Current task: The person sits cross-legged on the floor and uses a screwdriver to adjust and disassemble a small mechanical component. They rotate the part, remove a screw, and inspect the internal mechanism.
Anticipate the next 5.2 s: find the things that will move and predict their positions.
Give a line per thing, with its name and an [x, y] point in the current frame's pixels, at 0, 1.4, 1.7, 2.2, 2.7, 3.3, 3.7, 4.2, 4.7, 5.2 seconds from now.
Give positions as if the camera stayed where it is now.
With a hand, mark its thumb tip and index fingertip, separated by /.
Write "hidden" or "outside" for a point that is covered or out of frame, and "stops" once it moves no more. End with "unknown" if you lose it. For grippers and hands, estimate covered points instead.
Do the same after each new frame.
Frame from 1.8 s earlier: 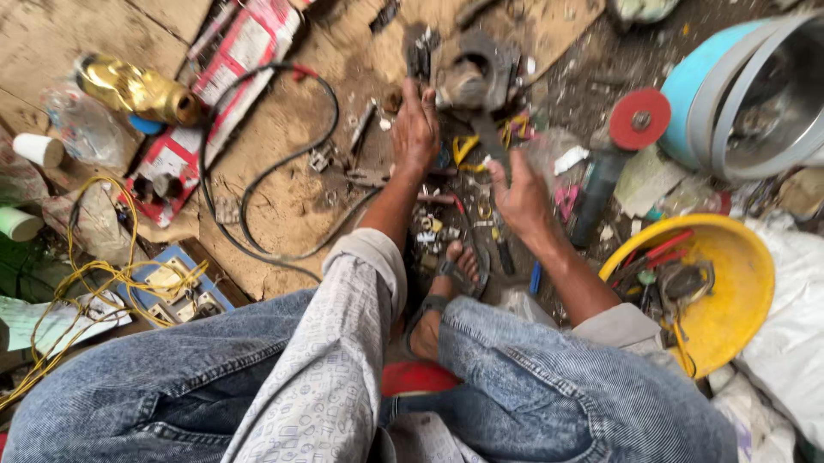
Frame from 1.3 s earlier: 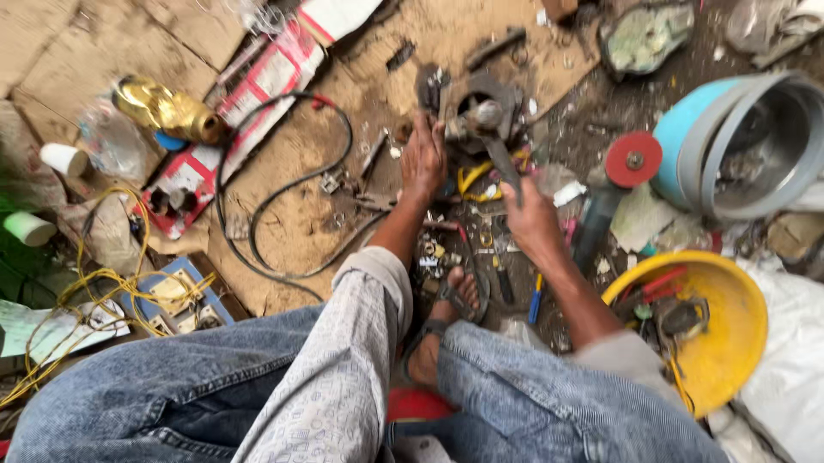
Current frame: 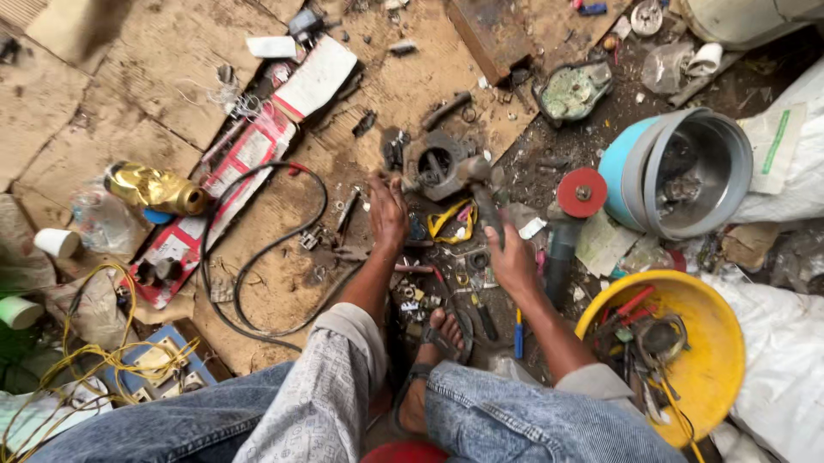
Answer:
hammer: [487, 206] [482, 267] stops
small cylindrical metal mechanism: hidden outside outside outside outside outside outside outside outside [383, 423]
left hand: [392, 176]/[383, 174] [377, 440]/[426, 401] outside/[435, 425] outside/[434, 429] outside/[429, 424] outside/[443, 425] outside/[434, 447] outside/[432, 451] outside/[429, 446] [319, 413]/[396, 420]
right hand: [485, 224]/[492, 226] outside outside outside outside outside outside outside outside/[471, 448] [538, 285]/[536, 283]

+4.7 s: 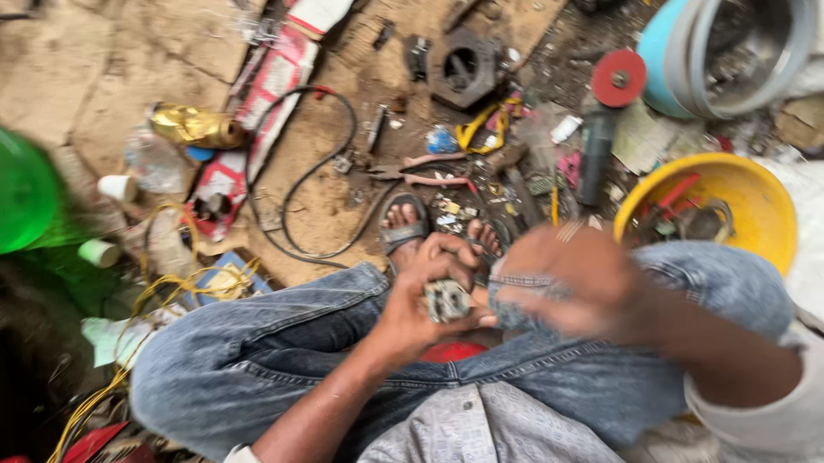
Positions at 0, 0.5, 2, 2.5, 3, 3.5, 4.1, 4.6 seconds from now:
yellow and blue screwdriver: [555, 208] [555, 208] [499, 279] [500, 281] [489, 273] [482, 273] [480, 274] [540, 253]
small cylindrical metal mechanism: [445, 300] [427, 274] [340, 325] [341, 319] [349, 302] [355, 295] [351, 301] [428, 293]
left hand: [495, 325]/[473, 292] [375, 257]/[442, 283] [291, 373]/[344, 295] [309, 360]/[344, 290] [289, 316]/[368, 286] [299, 318]/[370, 272] [282, 316]/[378, 287] [459, 312]/[437, 265]
right hand: [510, 300]/[509, 274] [578, 197]/[577, 196] [574, 351]/[515, 309] [560, 349]/[514, 316] [537, 328]/[491, 296] [527, 325]/[484, 295] [520, 324]/[484, 298] [527, 308]/[530, 280]

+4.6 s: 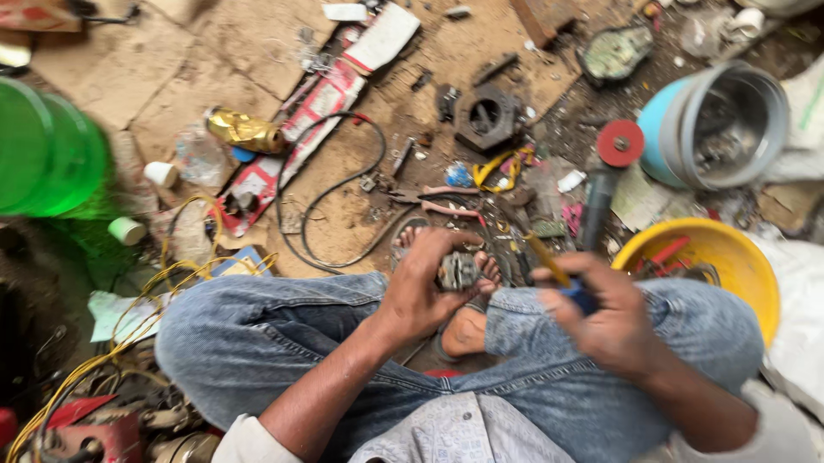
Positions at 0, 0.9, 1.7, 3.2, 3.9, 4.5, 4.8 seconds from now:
yellow and blue screwdriver: [551, 266] [509, 323] [549, 297] [537, 306] [532, 285] [522, 302] [524, 294]
small cylindrical metal mechanism: [457, 271] [500, 301] [433, 278] [444, 288] [429, 276] [437, 276] [440, 280]
left hand: [483, 292]/[469, 246] [518, 324]/[504, 272] [384, 285]/[449, 272] [402, 267]/[458, 294] [379, 277]/[440, 273] [450, 278]/[431, 265] [434, 277]/[436, 268]
right hand: [544, 297]/[548, 272] [499, 309]/[521, 302] [599, 327]/[580, 290] [583, 318]/[553, 299] [588, 305]/[556, 274] [580, 342]/[548, 295] [569, 323]/[540, 284]

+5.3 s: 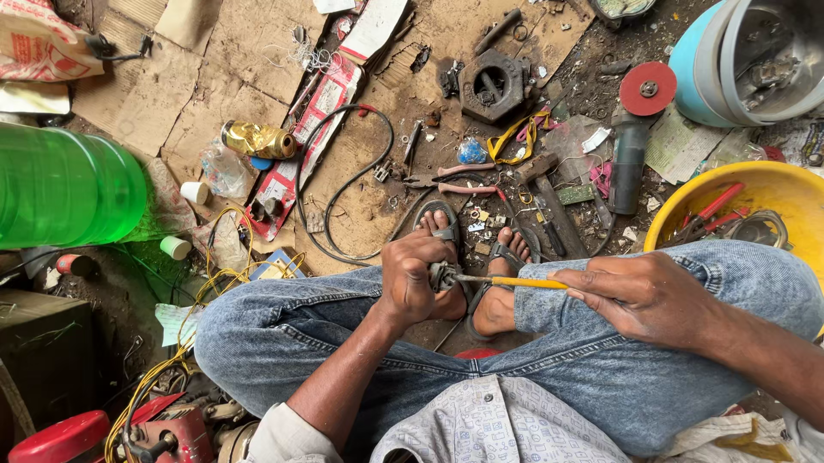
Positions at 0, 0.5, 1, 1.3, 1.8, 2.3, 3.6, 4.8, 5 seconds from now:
yellow and blue screwdriver: [534, 283] [532, 281] [532, 278] [532, 262] [541, 267] [540, 277] [542, 280] [538, 294] [546, 301]
small cylindrical metal mechanism: [443, 275] [436, 272] [434, 271] [438, 262] [491, 277] [518, 294] [516, 298] [511, 291] [517, 296]
left hand: [418, 264]/[451, 263] [400, 255]/[449, 262] [389, 252]/[448, 262] [403, 259]/[441, 249] [499, 287]/[503, 251] [528, 322]/[522, 262] [519, 311]/[514, 268] [505, 309]/[507, 266] [510, 312]/[508, 263]
right hand: [587, 301]/[555, 276] [582, 301]/[548, 272] [577, 294]/[545, 266] [578, 280]/[549, 246] [531, 298]/[532, 264] [528, 298]/[536, 282] [524, 313]/[535, 282] [533, 300]/[538, 290] [540, 305]/[545, 295]

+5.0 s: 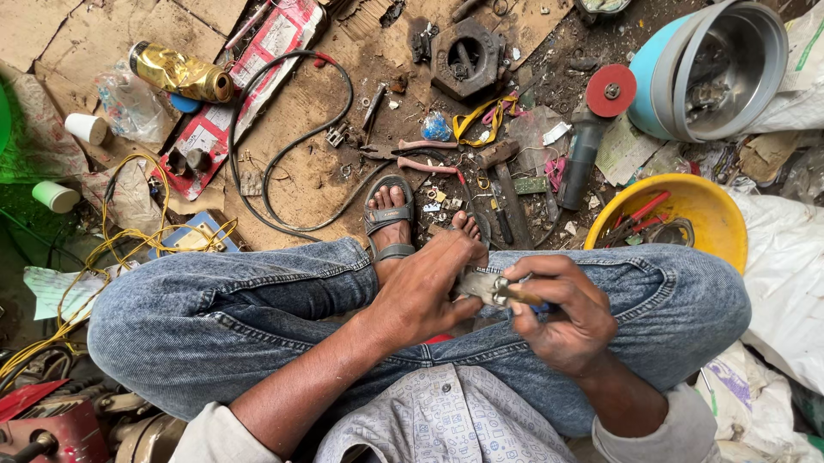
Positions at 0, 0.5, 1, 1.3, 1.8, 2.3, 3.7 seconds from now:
yellow and blue screwdriver: [520, 296] [542, 304] [531, 267] [545, 278] [551, 282] [608, 224] [802, 57]
small cylindrical metal mechanism: [488, 288] [489, 289] [499, 281] [498, 291] [503, 299] [554, 272] [740, 90]
round metal housing sleeve: [466, 280] [461, 283] [465, 278] [461, 285] [469, 297] [451, 258] hidden
left hand: [477, 302]/[481, 253] [479, 308]/[482, 262] [498, 324]/[483, 251] [500, 343]/[482, 261] [486, 343]/[470, 277] [424, 229]/[459, 244] [439, 218]/[461, 209]
right hand: [513, 299]/[520, 289] [520, 304]/[525, 291] [500, 309]/[516, 261] [503, 323]/[524, 279] [498, 322]/[522, 285] [576, 288]/[568, 250] [764, 104]/[779, 96]

